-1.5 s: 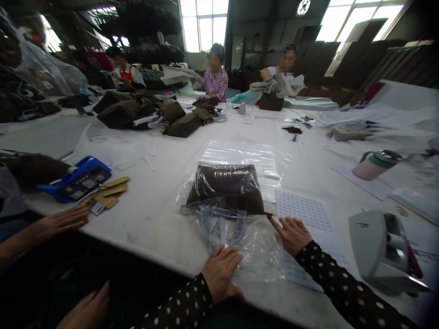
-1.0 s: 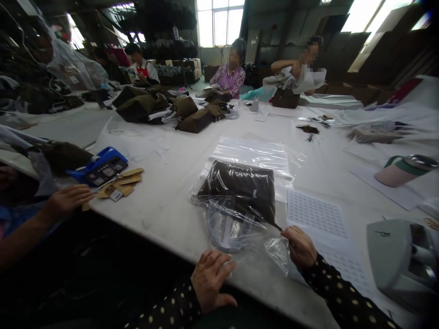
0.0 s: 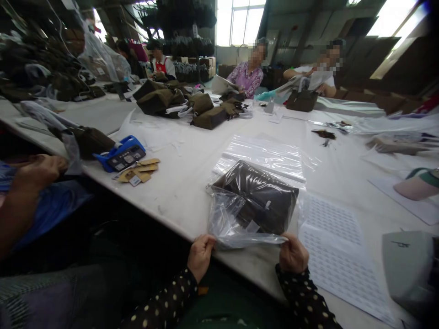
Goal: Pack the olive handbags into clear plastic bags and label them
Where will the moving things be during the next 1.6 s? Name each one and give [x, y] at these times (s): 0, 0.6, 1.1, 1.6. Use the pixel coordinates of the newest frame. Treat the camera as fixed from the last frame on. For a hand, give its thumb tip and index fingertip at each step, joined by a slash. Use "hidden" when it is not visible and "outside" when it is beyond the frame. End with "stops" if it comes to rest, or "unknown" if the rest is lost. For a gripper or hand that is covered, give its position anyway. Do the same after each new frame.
left hand: [212, 239]/[215, 247] [232, 228]/[230, 214] [248, 239]/[253, 224] [242, 227]/[242, 209]
right hand: [288, 240]/[283, 241] [274, 244]/[276, 246] [269, 239]/[276, 245] [277, 236]/[289, 226]

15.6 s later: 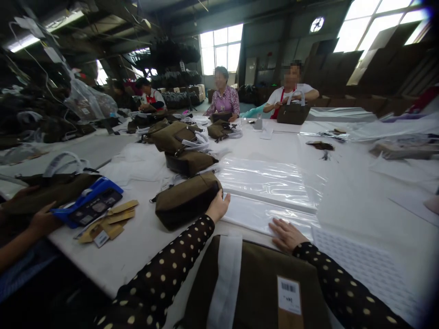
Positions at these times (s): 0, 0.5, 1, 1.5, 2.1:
clear plastic bag: [264, 216] [267, 221] [259, 209] [268, 186] [263, 211]
left hand: [229, 192]/[225, 188] [242, 213]/[238, 212] [245, 186]/[241, 186] [234, 167]/[236, 167] [233, 215]/[222, 215]
right hand: [273, 236]/[270, 224] [277, 235]/[276, 222] [285, 206]/[283, 209] [310, 177]/[313, 179] [306, 245]/[304, 240]

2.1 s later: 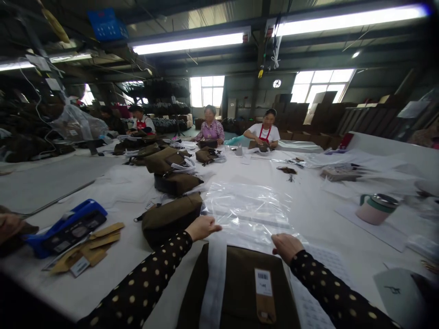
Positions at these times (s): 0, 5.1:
olive handbag with wrapped handles and tag: [239, 291] [236, 266]
clear plastic bag: [244, 224] [236, 301]
right hand: [278, 250]/[276, 246] [303, 327]/outside

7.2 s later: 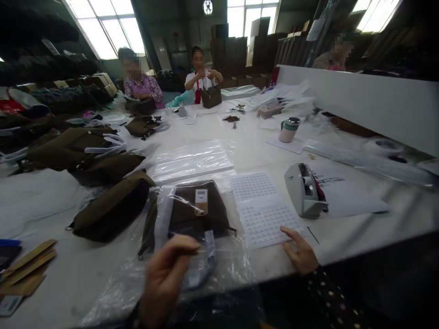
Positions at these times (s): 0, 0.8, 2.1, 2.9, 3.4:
small white label sticker: hidden hidden [255, 203] [257, 204] [168, 189]
left hand: [155, 268]/[158, 259] [252, 215]/[246, 203] [255, 209]/[255, 199] [248, 209]/[251, 196] [165, 219]/[160, 206]
right hand: [286, 244]/[282, 231] [259, 210]/[257, 204] [262, 207]/[260, 203] [265, 207]/[266, 207] [165, 190]/[178, 190]

